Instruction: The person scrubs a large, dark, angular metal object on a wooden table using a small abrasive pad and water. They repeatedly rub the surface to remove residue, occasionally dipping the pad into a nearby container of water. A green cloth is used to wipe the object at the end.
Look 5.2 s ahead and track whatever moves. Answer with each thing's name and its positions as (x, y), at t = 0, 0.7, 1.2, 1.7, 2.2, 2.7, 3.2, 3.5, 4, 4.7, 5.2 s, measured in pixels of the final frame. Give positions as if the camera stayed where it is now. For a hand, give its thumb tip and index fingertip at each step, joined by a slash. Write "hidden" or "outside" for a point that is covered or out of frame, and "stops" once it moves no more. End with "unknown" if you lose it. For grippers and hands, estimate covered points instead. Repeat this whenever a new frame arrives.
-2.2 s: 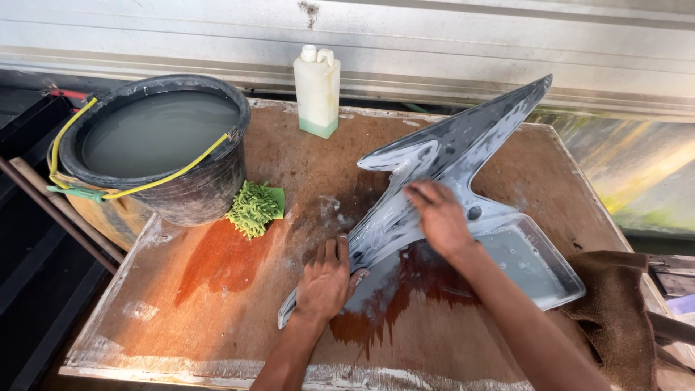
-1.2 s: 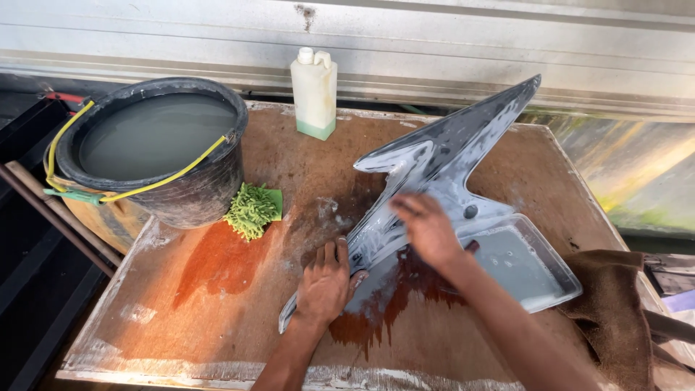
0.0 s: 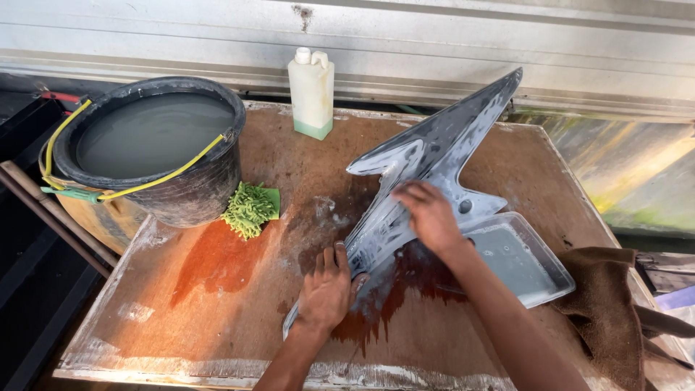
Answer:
right hand: (415, 212)/(389, 197) (392, 239)/(372, 224) (391, 240)/(367, 228) (393, 246)/(368, 230) (395, 244)/(371, 227) (401, 227)/(378, 217) (409, 221)/(388, 208) (384, 242)/(361, 235) (387, 254)/(364, 235) (411, 221)/(384, 200) (395, 229)/(375, 217)

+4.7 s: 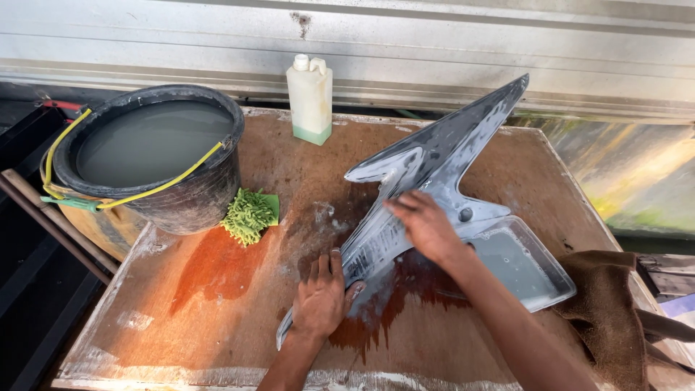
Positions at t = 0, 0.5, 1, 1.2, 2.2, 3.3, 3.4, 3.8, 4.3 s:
small reddish abrasive pad: hidden hidden (362, 233) (389, 201) hidden hidden hidden hidden hidden
right hand: (409, 223)/(382, 203) (394, 232)/(374, 220) (381, 247)/(359, 237) (404, 225)/(383, 208) (387, 235)/(367, 219) (396, 230)/(376, 214) (403, 227)/(383, 207) (397, 228)/(376, 210) (378, 242)/(361, 228)

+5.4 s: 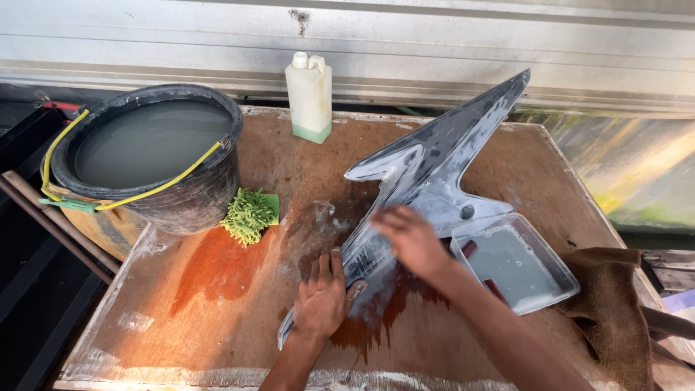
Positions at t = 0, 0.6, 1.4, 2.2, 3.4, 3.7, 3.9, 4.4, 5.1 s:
right hand: (390, 232)/(369, 222) (412, 220)/(390, 199) (390, 241)/(367, 232) (404, 223)/(381, 215) (385, 254)/(363, 241) (407, 221)/(388, 205) (385, 253)/(362, 238) (373, 252)/(353, 239) (410, 225)/(385, 204)

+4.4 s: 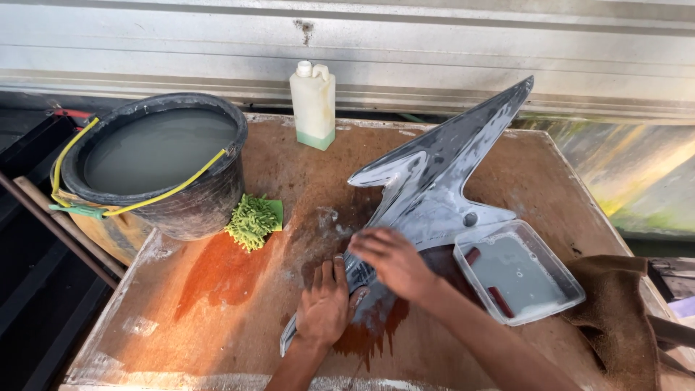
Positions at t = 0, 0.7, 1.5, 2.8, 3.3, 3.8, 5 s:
dark gray angular fairing panel: (435, 186) (435, 183) (435, 184) (434, 181) (432, 179) (433, 175) (418, 184)
small reddish abrasive pad: hidden hidden hidden hidden hidden (407, 184) (372, 253)
right hand: (374, 256)/(355, 243) (411, 230)/(386, 209) (393, 243)/(371, 231) (417, 220)/(395, 200) (420, 216)/(400, 197) (417, 211)/(401, 192) (397, 274)/(371, 251)

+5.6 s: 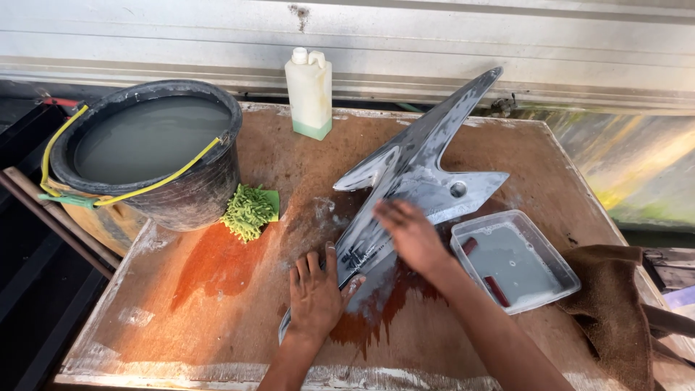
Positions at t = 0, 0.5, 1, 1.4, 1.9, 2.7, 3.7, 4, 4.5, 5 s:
small reddish abrasive pad: (380, 215) (388, 192) (399, 203) (401, 213) (385, 220) (365, 220) (345, 244) (340, 251) hidden hidden
left hand: (364, 274)/(325, 247) (359, 283)/(325, 259) (363, 283)/(328, 254) (352, 282)/(326, 255) (345, 288)/(318, 263) (339, 293)/(311, 275) (340, 294)/(311, 273) (339, 294)/(312, 277) stops
right hand: (394, 227)/(371, 212) (401, 219)/(377, 201) (410, 232)/(389, 209) (409, 239)/(391, 219) (396, 241)/(374, 225) (379, 242)/(358, 230) (370, 251)/(347, 236) (360, 266)/(339, 251) (374, 249)/(353, 232) (381, 240)/(361, 224)

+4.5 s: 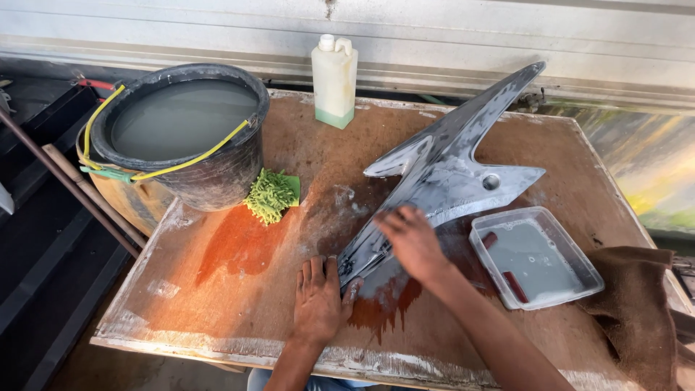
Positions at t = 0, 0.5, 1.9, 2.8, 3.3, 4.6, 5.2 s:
small reddish abrasive pad: hidden hidden (379, 228) (398, 212) (372, 236) (380, 224) (377, 235)
right hand: (393, 240)/(373, 221) (400, 231)/(381, 213) (397, 248)/(372, 231) (412, 240)/(388, 218) (396, 255)/(368, 241) (390, 241)/(372, 226) (397, 248)/(372, 239)

